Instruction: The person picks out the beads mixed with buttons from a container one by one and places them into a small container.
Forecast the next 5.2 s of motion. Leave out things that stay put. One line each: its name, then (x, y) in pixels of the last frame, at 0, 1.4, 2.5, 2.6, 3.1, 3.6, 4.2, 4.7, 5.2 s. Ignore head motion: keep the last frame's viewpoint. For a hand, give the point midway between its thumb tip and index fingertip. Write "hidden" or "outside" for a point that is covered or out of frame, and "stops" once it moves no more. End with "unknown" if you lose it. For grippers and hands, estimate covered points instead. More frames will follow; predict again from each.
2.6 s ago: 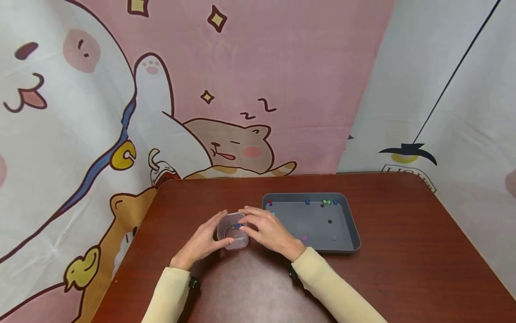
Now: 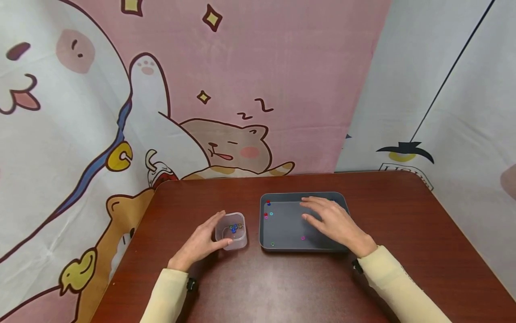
blue bead: hidden hidden hidden hidden hidden hidden (305, 209) (293, 210) (276, 215)
right hand: (307, 211) (311, 211) (311, 209) (312, 209) (312, 213) (313, 215) (309, 212) (298, 213) (281, 218)

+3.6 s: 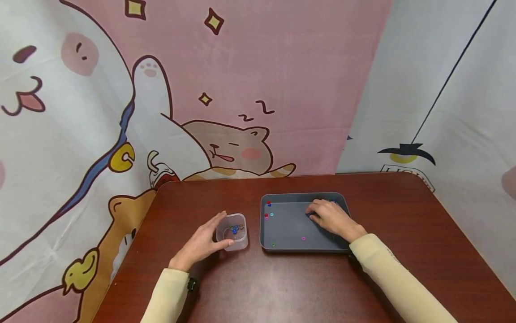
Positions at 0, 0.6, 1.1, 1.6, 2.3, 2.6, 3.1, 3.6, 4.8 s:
blue bead: hidden (306, 210) (294, 211) (277, 216) (248, 221) (242, 223) (240, 226) (238, 232) hidden
right hand: (314, 216) (310, 213) (298, 214) (282, 219) (253, 224) (245, 226) (244, 229) (248, 225) (322, 206)

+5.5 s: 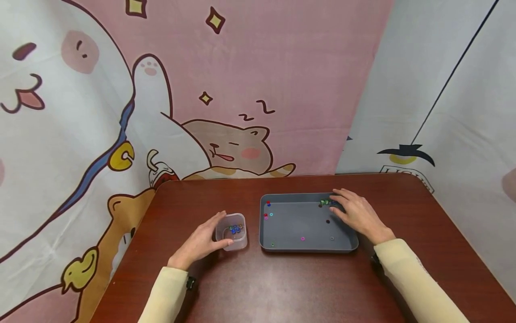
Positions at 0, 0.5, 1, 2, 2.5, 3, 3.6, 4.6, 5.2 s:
blue bead: (332, 203) (332, 203) (332, 203) (334, 203) (335, 200) (326, 201) (308, 208) (259, 222) (244, 224)
right hand: (338, 204) (339, 203) (339, 205) (340, 206) (341, 202) (333, 203) (314, 211) (264, 224) (250, 228)

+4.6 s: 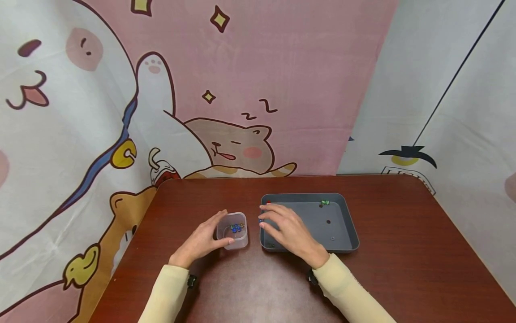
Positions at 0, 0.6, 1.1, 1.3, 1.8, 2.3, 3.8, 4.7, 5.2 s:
blue bead: (260, 221) (246, 223) (243, 223) (242, 224) (242, 232) hidden hidden hidden hidden
right hand: (266, 223) (251, 227) (247, 227) (247, 228) (250, 221) (273, 208) (323, 205) (325, 205) (326, 210)

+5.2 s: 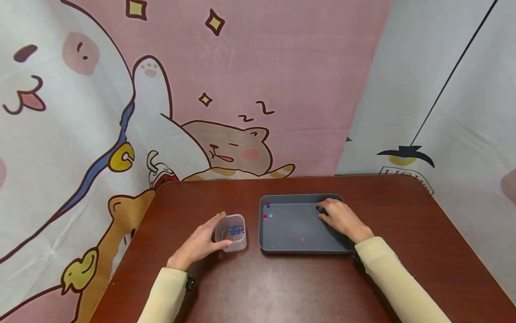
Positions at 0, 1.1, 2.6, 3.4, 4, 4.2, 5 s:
green bead: hidden (317, 213) (297, 214) (263, 217) (241, 222) (239, 222) (231, 227)
right hand: (324, 211) (322, 214) (302, 216) (268, 219) (246, 224) (243, 224) (253, 219)

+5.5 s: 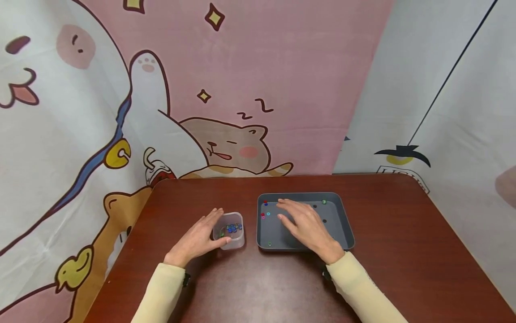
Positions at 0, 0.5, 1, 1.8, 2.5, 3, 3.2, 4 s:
green bead: (324, 202) hidden hidden hidden hidden hidden hidden (317, 210)
right hand: (283, 212) (310, 209) (320, 207) (324, 204) (325, 205) (324, 209) stops

